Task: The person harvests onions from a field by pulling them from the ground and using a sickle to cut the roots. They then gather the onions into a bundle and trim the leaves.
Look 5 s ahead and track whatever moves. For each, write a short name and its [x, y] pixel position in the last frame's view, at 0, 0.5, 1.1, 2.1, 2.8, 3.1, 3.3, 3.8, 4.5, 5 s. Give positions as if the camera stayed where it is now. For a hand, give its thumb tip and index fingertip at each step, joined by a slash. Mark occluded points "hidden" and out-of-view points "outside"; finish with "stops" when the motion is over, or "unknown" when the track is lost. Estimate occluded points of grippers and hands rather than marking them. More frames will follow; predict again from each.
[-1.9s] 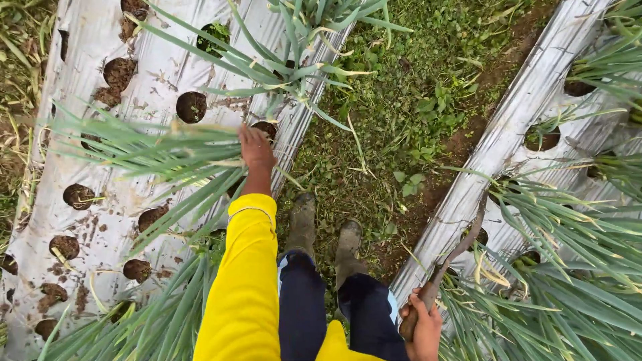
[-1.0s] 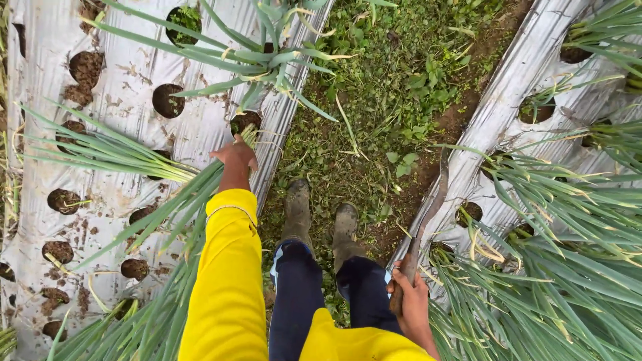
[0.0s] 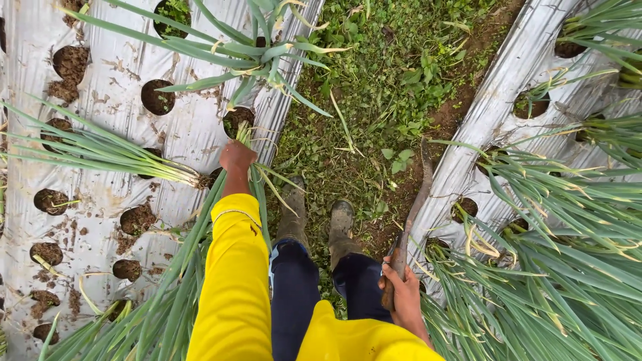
curved sickle: [412, 218] [416, 231] [407, 269] outside outside outside outside outside outside outside
large bunch of green onions: [219, 191] [208, 190] [186, 277] outside outside outside outside outside outside outside
left hand: [250, 157]/[232, 147] [244, 164]/[229, 152] [208, 256]/[175, 210] outside outside outside outside outside/[284, 360] outside/[329, 343] outside/[361, 323]
right hand: [384, 266]/[385, 261] [385, 281]/[385, 274] [368, 342]/[367, 337] outside outside outside outside outside outside outside

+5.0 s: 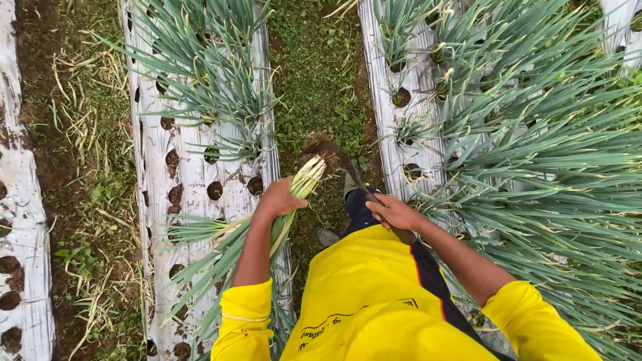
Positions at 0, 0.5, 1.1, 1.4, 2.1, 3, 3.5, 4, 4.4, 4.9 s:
curved sickle: [361, 183] [343, 193] [360, 187] [346, 198] [356, 201] [359, 196] [351, 194] [356, 196] [360, 196] [366, 196]
large bunch of green onions: [263, 219] [235, 226] [231, 227] [230, 228] [235, 226] [236, 232] [235, 237] [237, 243] [247, 239] [272, 242]
left hand: [312, 204]/[291, 180] [301, 214]/[292, 185] [287, 210]/[294, 192] [284, 209]/[292, 196] [288, 207]/[295, 193] [300, 219]/[296, 192] [297, 220]/[292, 194] [299, 221]/[290, 195] [299, 219]/[287, 193] [303, 218]/[283, 189]
right hand: [371, 200]/[370, 208] [367, 209]/[373, 207] [372, 211]/[378, 218] [369, 215]/[376, 213] [362, 214]/[369, 213] [366, 210]/[372, 202] [364, 210]/[368, 214] [367, 211]/[373, 206] [363, 203]/[368, 205] [370, 209]/[371, 215]

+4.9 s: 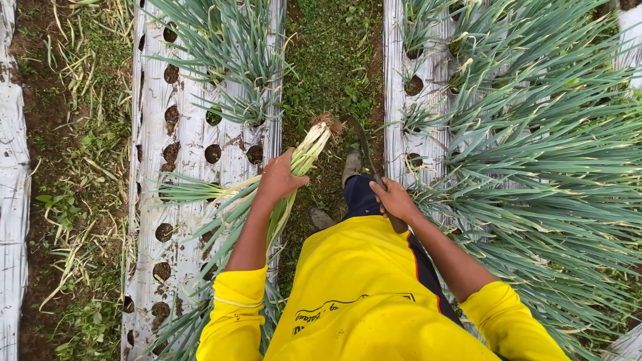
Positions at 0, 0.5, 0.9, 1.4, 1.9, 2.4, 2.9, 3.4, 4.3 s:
curved sickle: [372, 168] [389, 140] [380, 146] [400, 136] [391, 138] [373, 141] [325, 179] [341, 177] [342, 180]
large bunch of green onions: [273, 201] [274, 194] [268, 199] [289, 250] [291, 269] [286, 259] [274, 232] [273, 228] [272, 235]
left hand: [308, 179]/[291, 149] [290, 183]/[269, 152] [283, 188]/[276, 147] [300, 232]/[312, 204] [317, 233]/[308, 221] [313, 238]/[294, 217] [293, 193]/[270, 176] [291, 188]/[274, 178] [298, 196]/[276, 181]
right hand: [375, 182]/[374, 189] [378, 174]/[375, 174] [373, 177]/[373, 181] [383, 174]/[384, 177] [375, 173]/[377, 175] [362, 178]/[365, 182] [347, 195]/[355, 194] [346, 188]/[351, 180] [359, 195]/[362, 188]

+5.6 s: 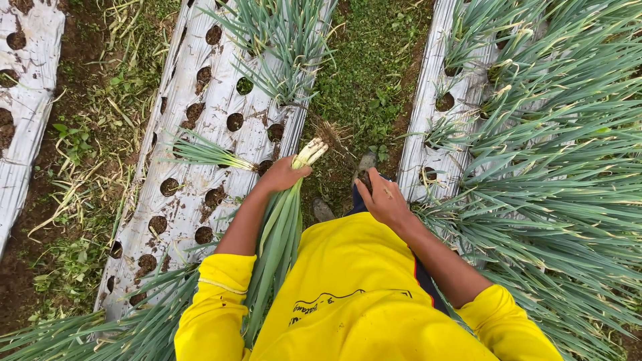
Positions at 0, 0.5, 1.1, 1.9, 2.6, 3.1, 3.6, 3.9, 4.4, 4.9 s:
curved sickle: [355, 167] [355, 172] [359, 176] [354, 169] [344, 168] [353, 174] [345, 159] [351, 171] [356, 160] [358, 172]
large bunch of green onions: [287, 206] [287, 208] [287, 208] [278, 209] [281, 209] [279, 206] [252, 195] [247, 194] [249, 195] [283, 199]
left hand: [311, 165]/[297, 157] [303, 166]/[299, 171] [297, 166]/[296, 169] [308, 165]/[302, 179] [306, 163]/[303, 176] [307, 165]/[303, 179] [301, 169]/[285, 150] [301, 170]/[285, 160] [302, 171]/[289, 161] [312, 162]/[304, 159]
right hand: [358, 182]/[367, 172] [362, 190]/[363, 202] [363, 190]/[370, 185] [354, 182]/[364, 174] [354, 190]/[360, 194] [358, 189]/[368, 187] [358, 181]/[368, 176] [356, 183]/[365, 174] [366, 177]/[371, 183] [364, 188]/[366, 199]

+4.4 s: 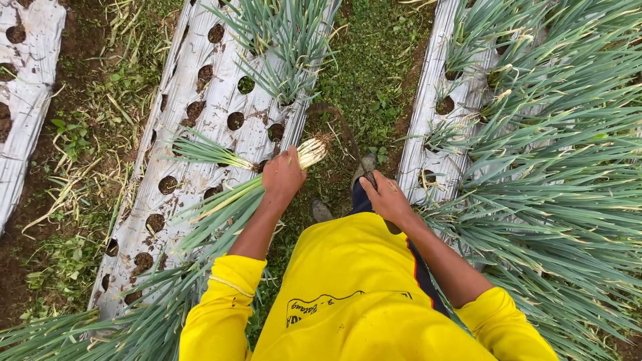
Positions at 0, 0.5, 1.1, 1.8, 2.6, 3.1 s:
curved sickle: [359, 158] [361, 171] [315, 181] [332, 164] [318, 196] [383, 157]
large bunch of green onions: [251, 193] [285, 197] [286, 210] [289, 221] stops
left hand: [305, 169]/[292, 159] [315, 160]/[307, 157] [310, 173]/[313, 183] [311, 175]/[315, 194] [314, 179]/[322, 201] [318, 174]/[317, 191]
right hand: [369, 176]/[374, 182] [366, 187]/[368, 198] [350, 183]/[360, 178] [365, 174]/[373, 172] [361, 185]/[371, 183] [376, 163]/[383, 173]

